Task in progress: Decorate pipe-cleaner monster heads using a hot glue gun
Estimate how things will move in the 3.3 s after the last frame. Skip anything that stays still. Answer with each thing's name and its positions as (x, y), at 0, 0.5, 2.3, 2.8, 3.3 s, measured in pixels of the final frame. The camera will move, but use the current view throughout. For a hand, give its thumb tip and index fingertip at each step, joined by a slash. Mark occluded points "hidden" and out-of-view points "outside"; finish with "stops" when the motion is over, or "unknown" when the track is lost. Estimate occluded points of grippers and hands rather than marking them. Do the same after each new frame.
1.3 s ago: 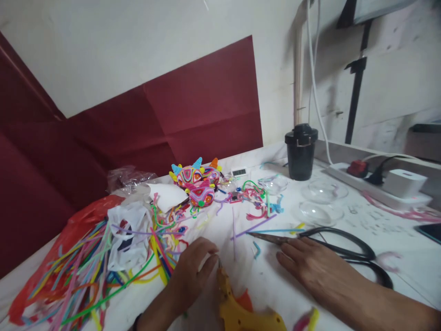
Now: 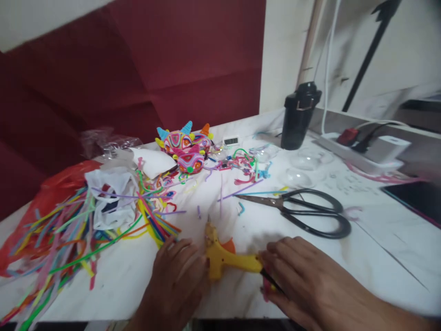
yellow hot glue gun: (224, 257) (224, 257) hidden hidden (275, 232)
purple pipe cleaner piece: (241, 190) (241, 190) (241, 190) (241, 190) (232, 191)
left hand: (195, 276)/(206, 261) (212, 295)/(204, 282) (209, 232)/(217, 208) (213, 200)/(216, 188) (207, 189)/(212, 184)
right hand: (268, 286)/(258, 267) (281, 284)/(288, 297) unknown

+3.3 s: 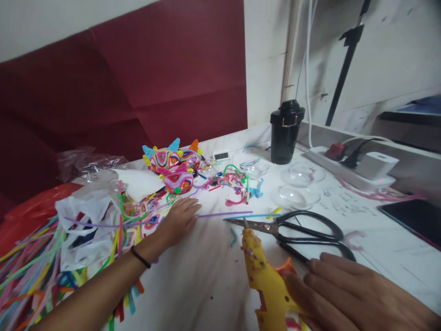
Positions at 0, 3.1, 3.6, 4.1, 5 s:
yellow hot glue gun: (271, 290) hidden hidden (260, 283) (245, 246)
purple pipe cleaner piece: (224, 214) (182, 203) stops
light blue pipe cleaner piece: (254, 216) hidden (192, 215) (190, 215) (186, 215)
left hand: (197, 215)/(202, 207) (267, 198)/(269, 199) (209, 194)/(210, 199) (196, 204)/(204, 203) outside

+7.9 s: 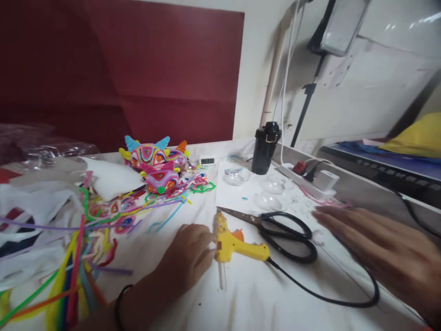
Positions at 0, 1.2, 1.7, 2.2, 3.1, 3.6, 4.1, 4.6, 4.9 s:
clear plastic dome: (236, 175) (236, 175) (236, 175) (236, 175) (236, 175) (239, 171) (250, 182) (238, 224) (234, 226)
left hand: (210, 249)/(217, 243) (215, 254)/(220, 259) (210, 247)/(217, 249) (193, 221)/(197, 225) (223, 181)/(225, 180) (240, 176)/(241, 178) (248, 183)/(247, 189) (250, 239)/(253, 196) (248, 245)/(250, 196)
right hand: (353, 243)/(318, 220) (254, 237)/(240, 243) (249, 247)/(244, 251) (252, 233)/(247, 234) (252, 231)/(254, 235) (257, 221)/(258, 228) (265, 190)/(272, 169) (253, 237)/(249, 192) (255, 242)/(252, 195)

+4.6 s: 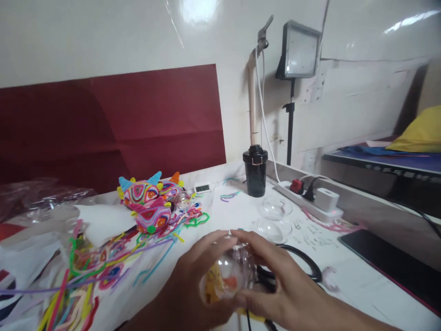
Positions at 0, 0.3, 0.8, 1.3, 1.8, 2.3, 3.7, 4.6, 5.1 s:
clear plastic dome: (224, 274) (217, 279) (194, 232) (168, 262) (168, 257) (172, 268) (164, 251) hidden hidden
clear plastic dome: (238, 268) (242, 271) (248, 230) (223, 218) (221, 221) (196, 263) hidden (188, 232) (188, 233)
left hand: (235, 297)/(231, 240) (230, 308)/(226, 241) (185, 229)/(188, 214) (155, 267)/(162, 244) (162, 266)/(163, 248) (175, 292)/(161, 249) (176, 279)/(169, 253) (148, 267)/(156, 263) (154, 271)/(153, 279)
right hand: (237, 294)/(230, 233) (240, 302)/(234, 236) (244, 251)/(242, 209) (228, 238)/(216, 208) (228, 239)/(210, 216) (181, 293)/(181, 240) (156, 284)/(171, 233) (178, 262)/(182, 212) (176, 265)/(180, 212)

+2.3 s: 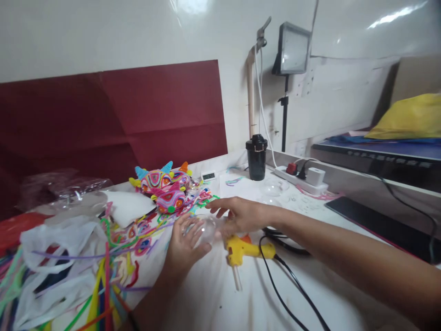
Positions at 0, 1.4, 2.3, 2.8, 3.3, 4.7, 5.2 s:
clear plastic dome: (198, 233) (191, 221) hidden hidden hidden (200, 260) (199, 259)
clear plastic dome: (218, 225) hidden (211, 201) (211, 201) (209, 215) hidden hidden
left hand: (207, 241)/(188, 217) (202, 239)/(192, 223) (175, 236)/(179, 234) (181, 238)/(180, 244) (177, 226)/(179, 224) (210, 276)/(198, 238) (209, 275)/(197, 237)
right hand: (215, 238)/(205, 209) (201, 227)/(201, 199) (212, 215)/(207, 185) (213, 215)/(207, 184) (209, 231)/(200, 199) (218, 225)/(211, 213) (227, 218)/(216, 204)

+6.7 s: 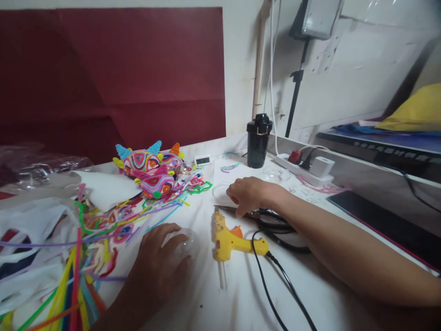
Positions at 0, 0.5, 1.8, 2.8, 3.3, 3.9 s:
left hand: (184, 253)/(187, 239) (182, 249)/(187, 240) (186, 255)/(180, 226) (149, 226)/(155, 231) (159, 215)/(165, 218) (181, 206)/(185, 209)
right hand: (240, 216)/(237, 204) (247, 214)/(238, 202) (233, 160)/(229, 151) (235, 179)/(231, 176) (234, 184)/(229, 178) (229, 184)/(225, 177)

